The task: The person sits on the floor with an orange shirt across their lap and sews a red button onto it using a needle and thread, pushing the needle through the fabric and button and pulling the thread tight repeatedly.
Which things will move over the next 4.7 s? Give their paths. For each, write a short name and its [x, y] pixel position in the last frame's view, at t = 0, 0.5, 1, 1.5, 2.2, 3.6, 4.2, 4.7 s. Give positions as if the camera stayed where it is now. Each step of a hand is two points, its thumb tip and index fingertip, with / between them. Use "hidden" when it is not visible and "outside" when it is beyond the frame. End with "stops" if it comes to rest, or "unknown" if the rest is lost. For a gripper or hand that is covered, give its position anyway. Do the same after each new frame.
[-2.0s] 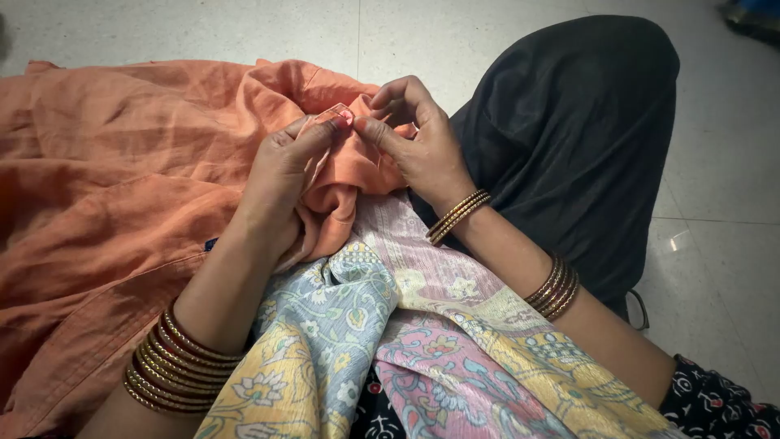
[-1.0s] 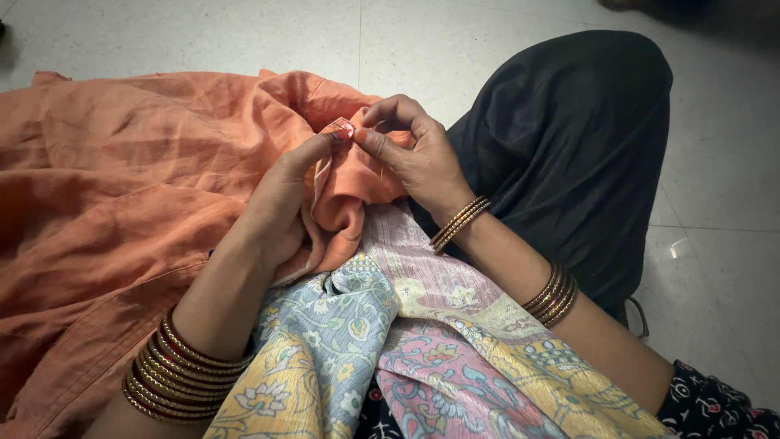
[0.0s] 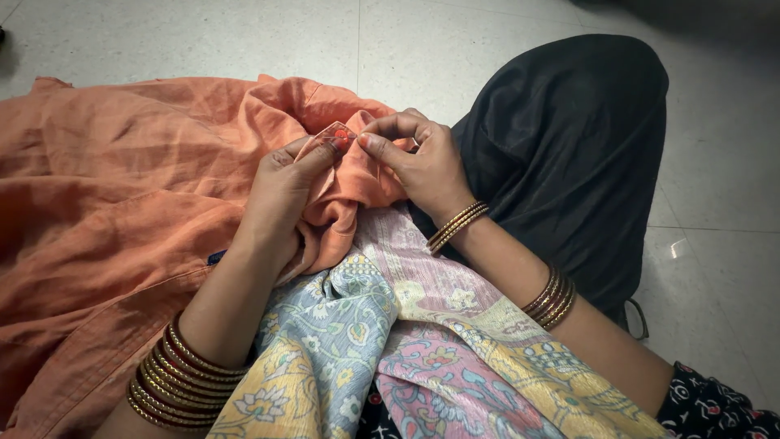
orange shirt: [165, 195] [164, 192] [165, 192] [164, 192] [167, 196] [162, 193] [164, 191] [145, 192]
sewing needle with orange thread: [350, 137] [351, 125] [354, 128] [362, 136] [343, 151] [359, 129] [365, 123] [405, 83]
small red button: [342, 134] [338, 128] [346, 131] [351, 140] hidden [295, 119] [308, 117] [283, 71]
left hand: [335, 140]/[350, 140] [330, 132]/[346, 132] [336, 134]/[350, 136] [340, 143]/[354, 150] [350, 160]/[348, 175] [295, 118]/[296, 137] [303, 124]/[311, 134] [277, 73]/[280, 110]
right hand: [367, 140]/[366, 136] [369, 130]/[358, 132] [380, 129]/[366, 125] [374, 139]/[365, 134] [351, 156]/[351, 145] [366, 129]/[354, 136] [369, 124]/[362, 119] [415, 86]/[401, 80]

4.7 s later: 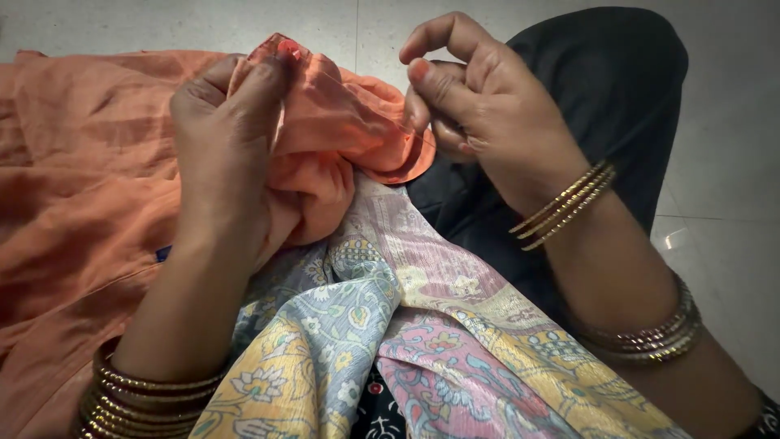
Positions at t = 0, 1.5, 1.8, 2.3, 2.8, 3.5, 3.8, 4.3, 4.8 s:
orange shirt: [146, 171] [170, 182] [177, 180] [180, 179] [180, 178] [177, 175] [170, 173] [162, 176] [162, 177]
sewing needle with orange thread: [411, 66] [543, 0] hidden hidden hidden hidden hidden [381, 95] [374, 102]
small red button: [288, 50] [403, 88] [387, 100] [400, 106] [396, 107] [384, 105] [369, 98] stops
left hand: [281, 52]/[284, 91] [387, 92]/[396, 113] [378, 94]/[378, 127] [389, 104]/[402, 114] [366, 106]/[377, 128] [363, 105]/[369, 124] [346, 107]/[362, 107] [345, 100]/[359, 100] [348, 106]/[357, 103]
right hand: [421, 69]/[407, 63] outside/[543, 8] outside/[651, 10] outside outside outside outside/[561, 7] [393, 100]/[395, 109] [387, 107]/[397, 116]

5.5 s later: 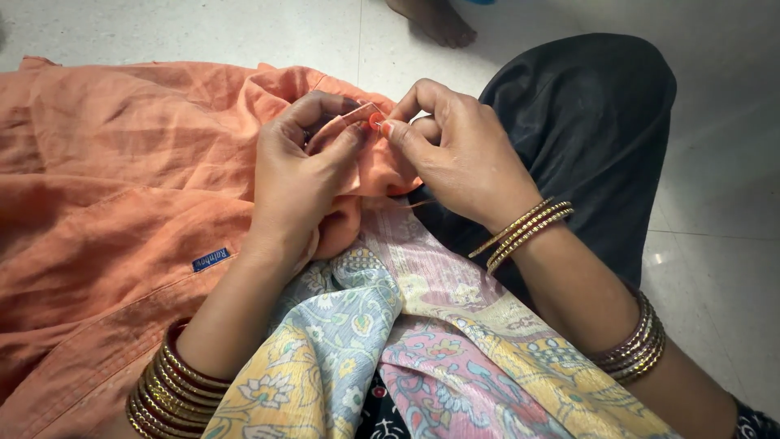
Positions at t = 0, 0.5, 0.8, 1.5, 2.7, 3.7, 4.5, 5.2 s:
sewing needle with orange thread: [380, 124] [380, 122] [373, 117] [371, 126] [370, 130] [377, 114] [506, 11] [469, 42]
small red button: [375, 122] [360, 115] [351, 111] [364, 120] [361, 135] [373, 143] [395, 180] [376, 185]
left hand: [362, 126]/[366, 116] [367, 132]/[363, 124] [339, 116]/[339, 107] [351, 128]/[357, 110] [356, 135]/[364, 112] [365, 145]/[373, 124] [387, 182]/[397, 167] [365, 178]/[376, 171]
right hand: [391, 125]/[398, 132] [385, 127]/[398, 134] [388, 117]/[392, 131] [383, 133]/[377, 148] [376, 124]/[388, 142] [388, 115]/[367, 134] [511, 3]/[506, 19] [474, 45]/[477, 45]

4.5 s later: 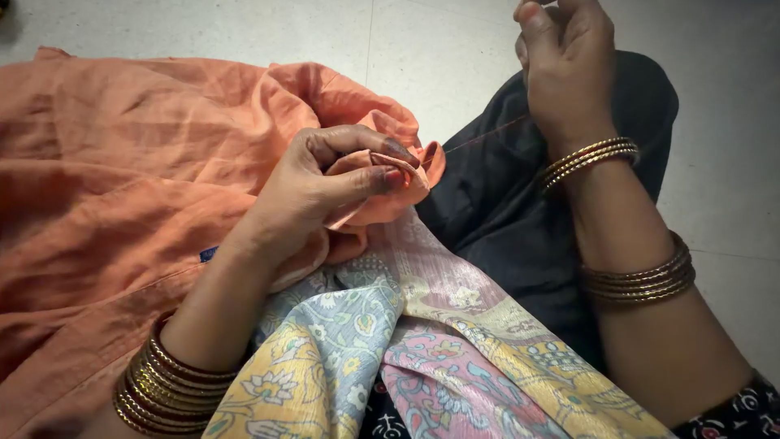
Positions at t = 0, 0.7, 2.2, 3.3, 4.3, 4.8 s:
sewing needle with orange thread: [518, 10] [479, 41] [374, 116] hidden [390, 92] [386, 92]
small red button: [402, 178] [382, 183] [358, 113] [345, 97] [373, 126] [379, 131]
left hand: [394, 179]/[404, 165] [372, 175]/[383, 168] [340, 121]/[357, 124] [333, 106]/[336, 130] [351, 128]/[368, 149] [342, 136]/[359, 153]
right hand: [523, 2]/[517, 18] [484, 43]/[487, 44] [381, 116]/[377, 118] outside [387, 106]/[378, 110] [382, 106]/[371, 110]

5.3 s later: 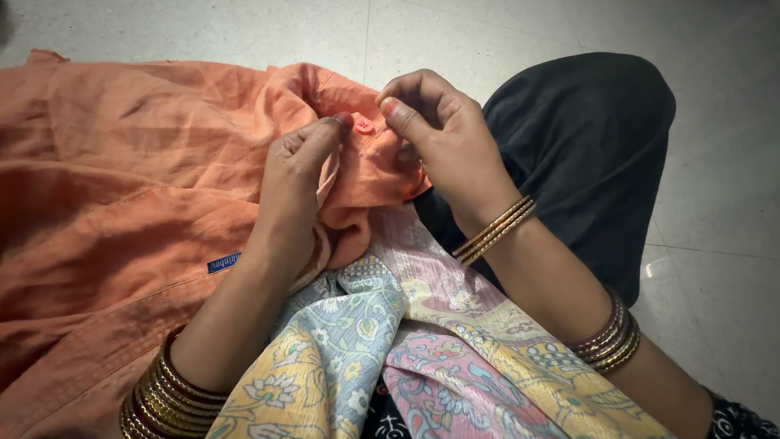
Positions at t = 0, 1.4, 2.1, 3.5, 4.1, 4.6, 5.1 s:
orange shirt: [171, 185] [172, 183] [172, 182] [172, 185] [194, 179] [220, 184] [190, 185]
sewing needle with orange thread: [381, 99] [426, 106] [415, 114] [384, 135] [429, 100] [362, 145] [388, 132]
small red button: [363, 126] [334, 116] [334, 117] [378, 149] [414, 108] [346, 149] [371, 135]
left hand: [334, 128]/[359, 138] [326, 114]/[334, 147] [321, 111]/[335, 145] [366, 157]/[366, 171] [331, 270]/[316, 241] [156, 241]/[143, 215] [231, 154]/[223, 141]
right hand: [387, 103]/[380, 108] [426, 111]/[425, 105] [403, 121]/[400, 122] [399, 129]/[390, 130] [438, 110]/[429, 110] [385, 150]/[369, 151] [397, 144]/[387, 142]

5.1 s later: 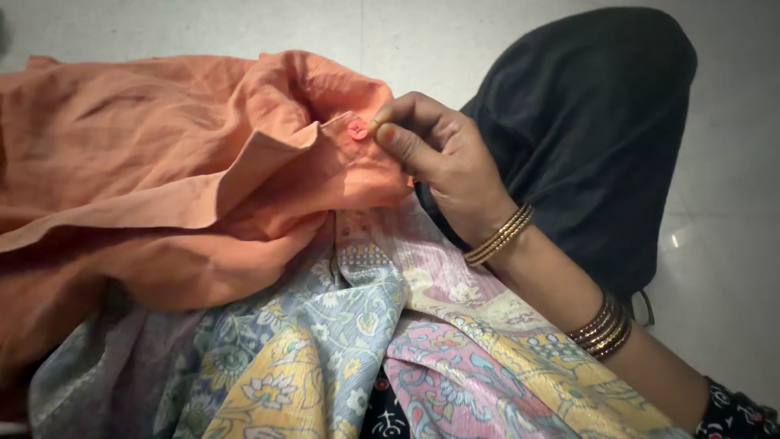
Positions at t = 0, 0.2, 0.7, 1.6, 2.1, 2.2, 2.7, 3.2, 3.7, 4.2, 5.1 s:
orange shirt: [177, 189] [159, 140] [185, 195] stops
sewing needle with orange thread: [374, 124] [374, 129] [375, 144] [376, 134] [371, 139] stops
small red button: [357, 129] [358, 134] [361, 152] [390, 163] [389, 173] stops
left hand: [219, 156]/[212, 144] [300, 128]/[301, 130] [341, 167]/[353, 174] [380, 174]/[382, 177] [380, 180]/[388, 175] [381, 181]/[387, 175] [378, 179]/[384, 173] stops
right hand: [384, 136]/[374, 135] [386, 138]/[377, 137] [382, 148]/[376, 147] [386, 139]/[378, 138] [381, 141]/[374, 145] stops

